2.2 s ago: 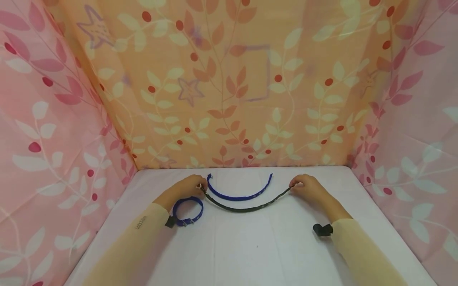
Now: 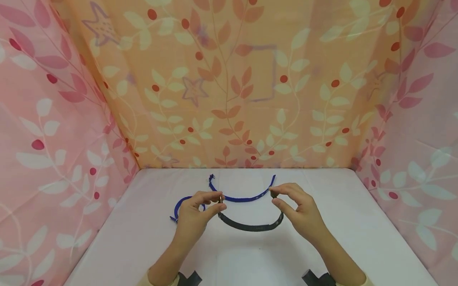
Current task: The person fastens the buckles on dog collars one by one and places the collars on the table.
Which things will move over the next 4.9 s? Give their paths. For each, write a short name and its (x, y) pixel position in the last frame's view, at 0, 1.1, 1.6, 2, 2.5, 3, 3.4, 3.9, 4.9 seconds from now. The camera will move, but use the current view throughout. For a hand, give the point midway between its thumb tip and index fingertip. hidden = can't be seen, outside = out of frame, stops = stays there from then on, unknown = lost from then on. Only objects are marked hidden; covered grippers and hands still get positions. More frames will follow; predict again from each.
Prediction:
dark green dog collar: (251, 228) (253, 248) (250, 235) (246, 234) (244, 235) (246, 234) (246, 233) (249, 235) (245, 244)
left hand: (223, 201) (244, 222) (244, 227) (232, 213) (236, 214) (240, 216) (236, 215) (233, 212) (247, 222)
right hand: (272, 197) (250, 227) (247, 230) (253, 222) (252, 221) (249, 221) (249, 220) (250, 221) (258, 210)

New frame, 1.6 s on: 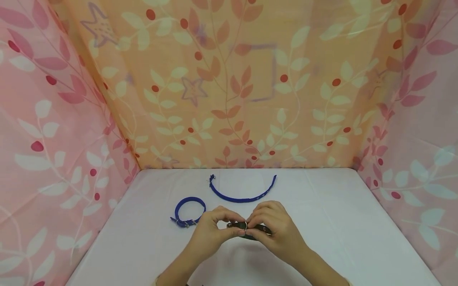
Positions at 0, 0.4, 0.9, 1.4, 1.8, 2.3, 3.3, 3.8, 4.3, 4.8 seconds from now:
dark green dog collar: (250, 237) (246, 236) (244, 236) (247, 235) (246, 234) (249, 236) (245, 246) (239, 241) stops
left hand: (244, 228) (232, 214) (236, 215) (240, 217) (236, 216) (232, 213) (247, 223) (243, 220) stops
right hand: (247, 231) (253, 223) (252, 223) (249, 222) (249, 221) (250, 222) (258, 211) (265, 211) (262, 218) (255, 222)

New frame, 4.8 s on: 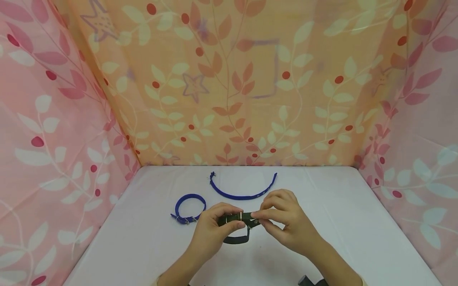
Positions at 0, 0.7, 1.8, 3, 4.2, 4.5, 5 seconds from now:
dark green dog collar: (235, 240) (240, 239) (249, 242) (252, 240) (249, 244) (248, 245) (247, 241)
left hand: (243, 220) (244, 220) (236, 213) (245, 219) (249, 226) (245, 222) (245, 220)

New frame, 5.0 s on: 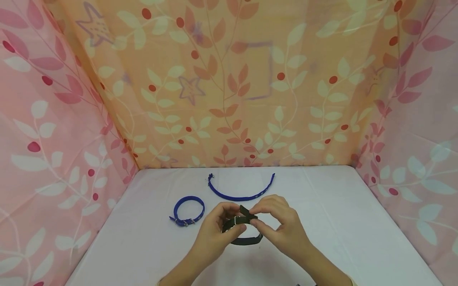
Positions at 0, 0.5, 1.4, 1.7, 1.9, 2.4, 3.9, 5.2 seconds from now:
dark green dog collar: (245, 241) (242, 240) (241, 247) (241, 248) (241, 247) (242, 243) (248, 217) (249, 198)
left hand: (242, 220) (240, 219) (243, 223) (243, 223) (243, 223) (242, 221) (237, 215) (236, 211)
right hand: (250, 219) (253, 216) (258, 223) (256, 224) (254, 224) (251, 220) (256, 219) (261, 213)

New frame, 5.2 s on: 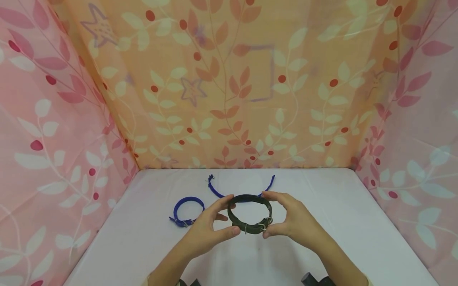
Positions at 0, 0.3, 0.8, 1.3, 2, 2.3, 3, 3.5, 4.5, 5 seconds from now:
dark green dog collar: (249, 199) (247, 196) (244, 190) (243, 188) (236, 195) (233, 200) (232, 205) stops
left hand: (236, 212) (233, 207) (228, 204) (227, 204) (220, 208) (218, 213) (219, 218) (220, 220) (211, 202) (211, 180)
right hand: (261, 214) (260, 213) (262, 206) (260, 204) (247, 210) (243, 215) (243, 220) (243, 220) (259, 208) (272, 185)

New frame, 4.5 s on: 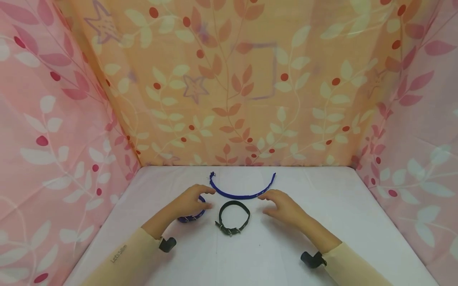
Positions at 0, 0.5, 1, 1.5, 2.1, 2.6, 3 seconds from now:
blue dog collar: (243, 197) (243, 197) (243, 197) (243, 198) (241, 199) (240, 200) (239, 187)
left hand: (213, 200) (213, 178) (210, 170) (212, 175) (211, 175) (206, 168) (202, 158)
right hand: (260, 205) (273, 183) (277, 174) (275, 175) (275, 177) (278, 177) (280, 168)

